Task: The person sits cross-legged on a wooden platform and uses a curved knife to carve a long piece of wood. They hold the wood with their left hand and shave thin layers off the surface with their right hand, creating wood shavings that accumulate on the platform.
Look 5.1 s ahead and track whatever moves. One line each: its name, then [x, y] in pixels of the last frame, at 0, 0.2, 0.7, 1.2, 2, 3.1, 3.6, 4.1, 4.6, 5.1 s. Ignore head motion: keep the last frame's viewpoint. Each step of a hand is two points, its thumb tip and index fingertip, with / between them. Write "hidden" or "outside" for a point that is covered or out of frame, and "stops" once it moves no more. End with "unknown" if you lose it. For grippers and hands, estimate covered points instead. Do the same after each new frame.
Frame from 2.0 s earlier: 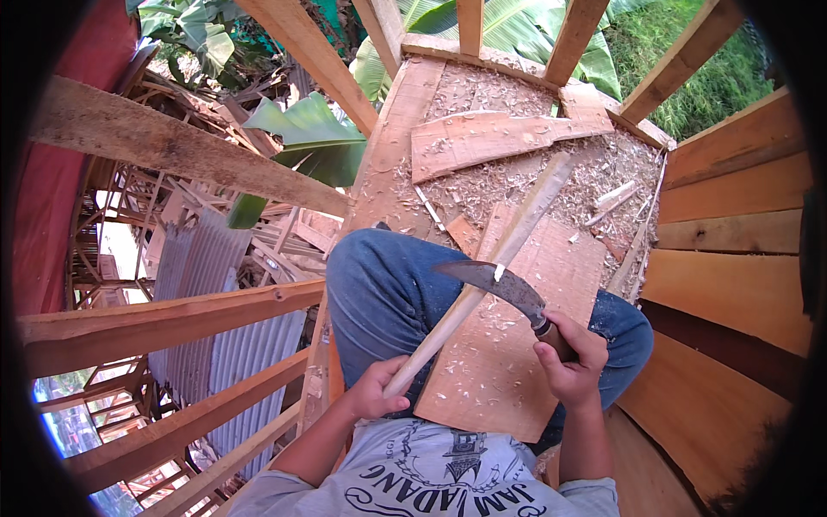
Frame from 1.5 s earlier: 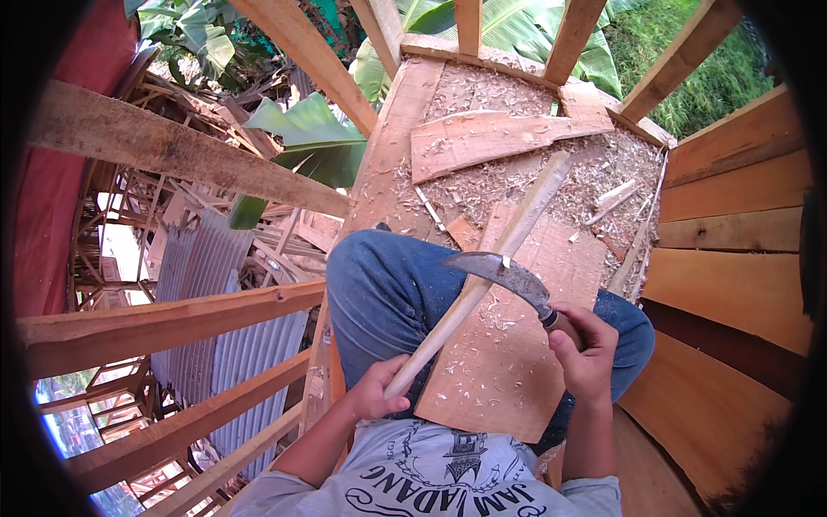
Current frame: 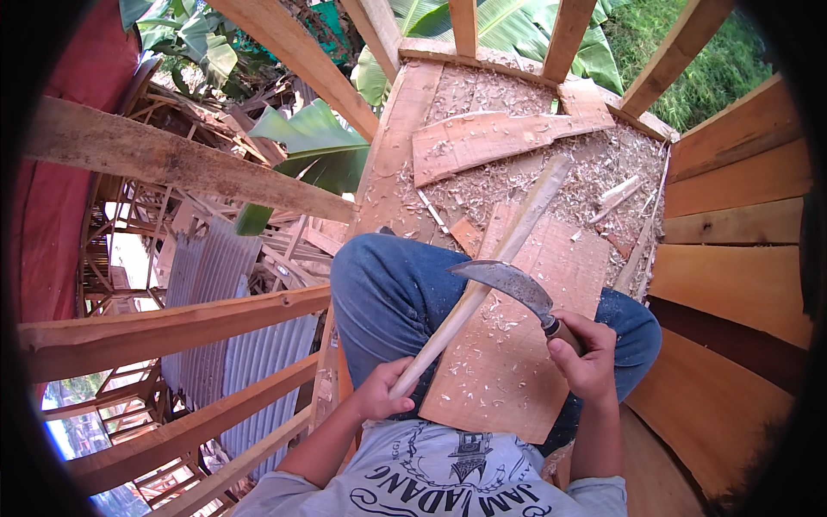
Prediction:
curved knife: [525, 288] [518, 305] [517, 294] [526, 280] [529, 272] [484, 315] [466, 341] [502, 305] [520, 284] [494, 312]
right hand: [550, 344]/[549, 319] [539, 356]/[538, 331] [542, 348]/[541, 322] [547, 335]/[550, 306] [548, 332]/[551, 302] [516, 350]/[517, 324] [511, 359]/[508, 334] [526, 351]/[533, 324] [531, 344]/[545, 319] [515, 355]/[529, 323]

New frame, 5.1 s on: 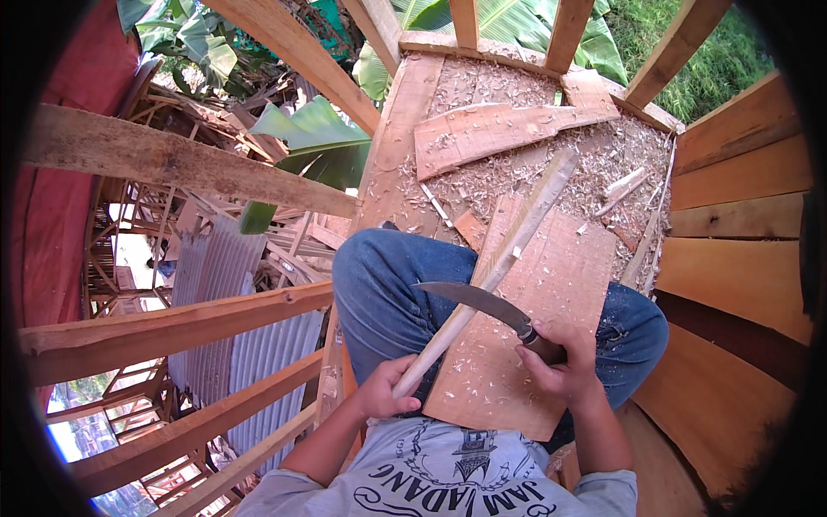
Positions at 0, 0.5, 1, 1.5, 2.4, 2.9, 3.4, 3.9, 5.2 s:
long wooden stick: [492, 277] [493, 276] [492, 275] [491, 275] [481, 261] [523, 268] [546, 331] [517, 282] [509, 285]
curved knife: [499, 308] [532, 267] [473, 340] [528, 268] [527, 299] [554, 306] [718, 233] [559, 317] [599, 328]
left hand: [422, 405]/[431, 369] [422, 407]/[432, 364] [421, 406]/[431, 362] [422, 406]/[432, 362] [409, 389]/[398, 383] [430, 422]/[421, 409] [424, 457]/[444, 425] [430, 445]/[421, 429] [432, 445]/[421, 429]
right hand: [520, 352]/[534, 319] [548, 325]/[562, 302] [509, 369]/[513, 343] [555, 326]/[564, 301] [533, 325]/[543, 318] [559, 321]/[607, 333] [705, 260]/[686, 286] [562, 335]/[610, 350] [614, 343]/[622, 351]

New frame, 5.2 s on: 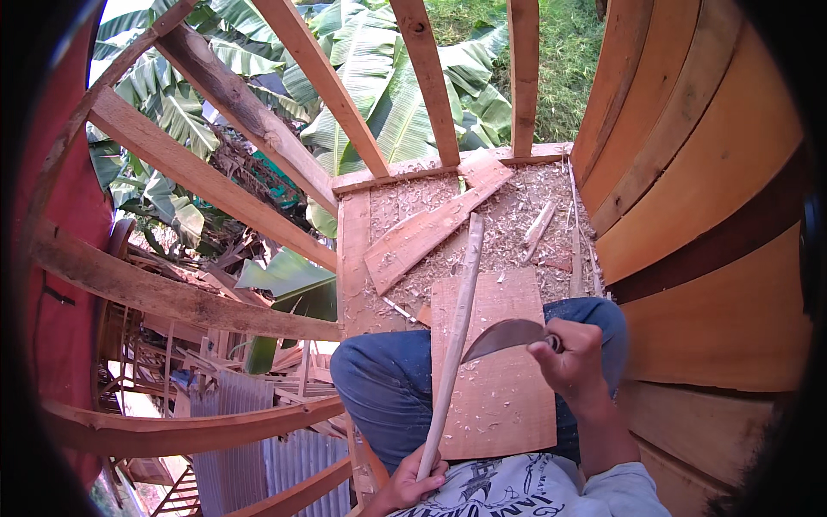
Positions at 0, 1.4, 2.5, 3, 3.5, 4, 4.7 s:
long wooden stick: [456, 340] [501, 353] [491, 345] [504, 358] [510, 362] [511, 358] [517, 358]
curved knife: [517, 333] [553, 304] [514, 340] [498, 385] [546, 301] [554, 280] [539, 341]
left hand: [447, 479]/[435, 470] [456, 473]/[435, 465] [457, 474]/[439, 464] [462, 474]/[447, 464] [465, 473]/[451, 459] [467, 472]/[453, 458] [471, 465]/[461, 453]
right hand: [525, 336]/[556, 341] [554, 324]/[593, 330] [517, 347]/[566, 340] [506, 387]/[546, 370] [546, 331]/[577, 332] [558, 305]/[583, 310] [538, 347]/[570, 334]

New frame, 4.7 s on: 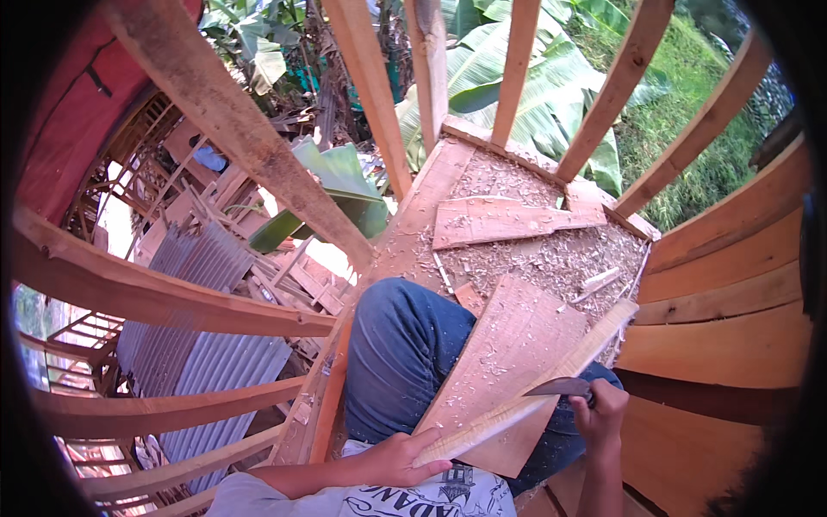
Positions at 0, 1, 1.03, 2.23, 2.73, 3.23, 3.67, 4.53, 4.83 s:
long wooden stick: [543, 390] [531, 373] [526, 373] [515, 348] [521, 366] [529, 370] [521, 361] [493, 324] [507, 348]
curved knife: [569, 386] [601, 339] [569, 360] [580, 349] [605, 326] [645, 314] [630, 321] [583, 289] [581, 304]
left hand: [449, 465]/[440, 448] [439, 458]/[424, 447] [438, 458]/[424, 447] [440, 436]/[424, 427] [439, 450]/[422, 436] [433, 454]/[418, 438] [434, 450]/[418, 434] [430, 416]/[426, 390] [414, 436]/[423, 407]
right hand: [570, 393]/[592, 395] [591, 357]/[598, 364] [585, 360]/[594, 365] [589, 356]/[585, 370] [594, 355]/[599, 364] [633, 335]/[621, 352] [634, 336]/[623, 357] [584, 308]/[570, 323] [583, 323]/[577, 341]

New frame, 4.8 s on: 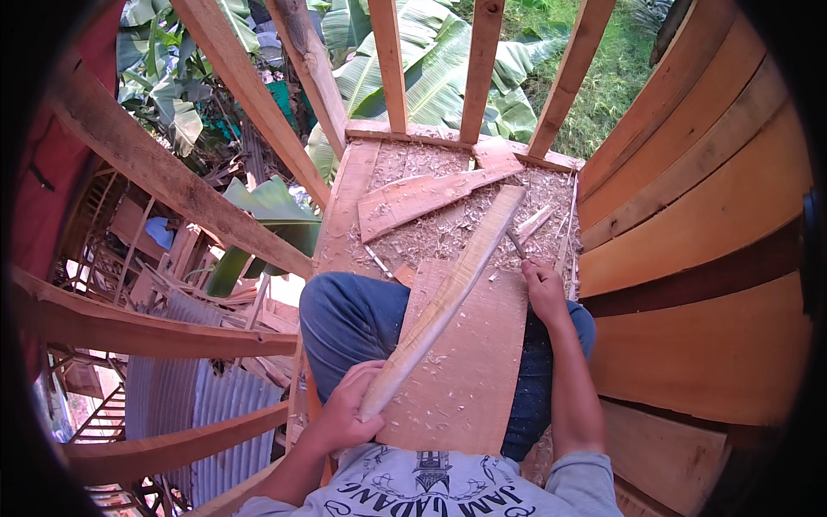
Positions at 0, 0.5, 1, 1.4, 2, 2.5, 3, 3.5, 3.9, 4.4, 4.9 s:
long wooden stick: [447, 300] [432, 329] [447, 333] [448, 332] [449, 340] [449, 339] [445, 339] [446, 336] [435, 332] [430, 330] [427, 323]
curved knife: [519, 247] [533, 277] [482, 317] [459, 331] [505, 286] [492, 305] [524, 270] [519, 283] [456, 329] [462, 304] [468, 292]
left hand: [385, 409]/[384, 377] [371, 430]/[363, 412] [389, 418]/[372, 408] [390, 414]/[371, 409] [385, 415]/[372, 410] [386, 414]/[371, 410] [384, 412]/[375, 407] [375, 400]/[384, 399] [369, 389]/[384, 400] [372, 392]/[379, 403] [374, 399]/[381, 398]
right hand: [527, 263]/[529, 283] [531, 297]/[540, 323] [497, 323]/[526, 337] [481, 334]/[512, 342] [504, 306]/[533, 319] [497, 316]/[527, 326] [517, 296]/[542, 309] [514, 304]/[542, 317] [471, 333]/[505, 339] [466, 325]/[500, 332] [473, 310]/[504, 319]

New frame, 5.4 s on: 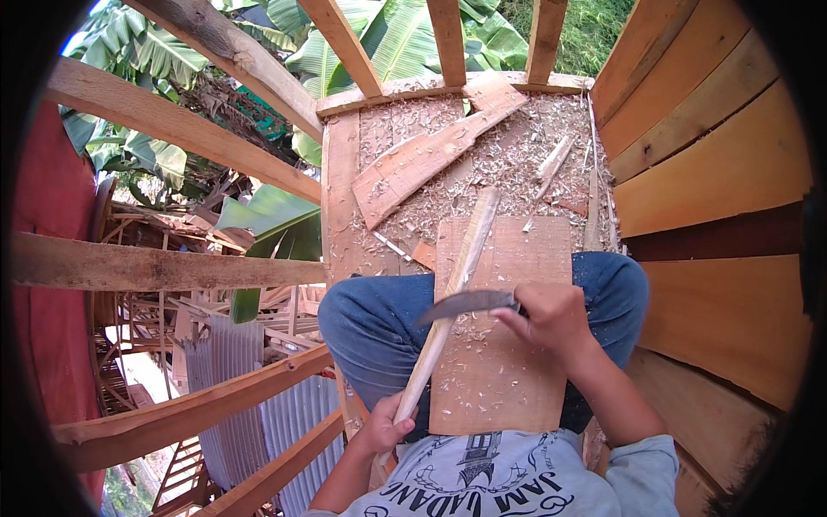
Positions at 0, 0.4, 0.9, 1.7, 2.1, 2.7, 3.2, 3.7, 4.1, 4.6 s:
long wooden stick: [446, 310] [465, 291] [483, 298] [487, 283] [497, 290] [506, 285] [501, 285] [507, 297] [517, 285] [511, 285]
curved knife: [481, 301] [517, 266] [527, 274] [544, 280] [552, 291] [562, 285] [503, 351] [557, 304] [559, 299] [551, 307]
left hand: [413, 421]/[421, 406] [423, 427]/[426, 402] [436, 434]/[432, 395] [422, 439]/[422, 411] [432, 433]/[415, 421] [435, 434]/[426, 415] [432, 433]/[423, 416] [432, 436]/[436, 410] [439, 434]/[435, 412] [441, 433]/[437, 409]
right hand: [495, 311]/[531, 306] [514, 309]/[549, 305] [525, 315]/[557, 311] [564, 365]/[552, 330] [576, 350]/[581, 313] [593, 346]/[584, 319] [548, 386]/[542, 353] [583, 366]/[571, 342] [585, 359]/[575, 335] [584, 364]/[569, 340]

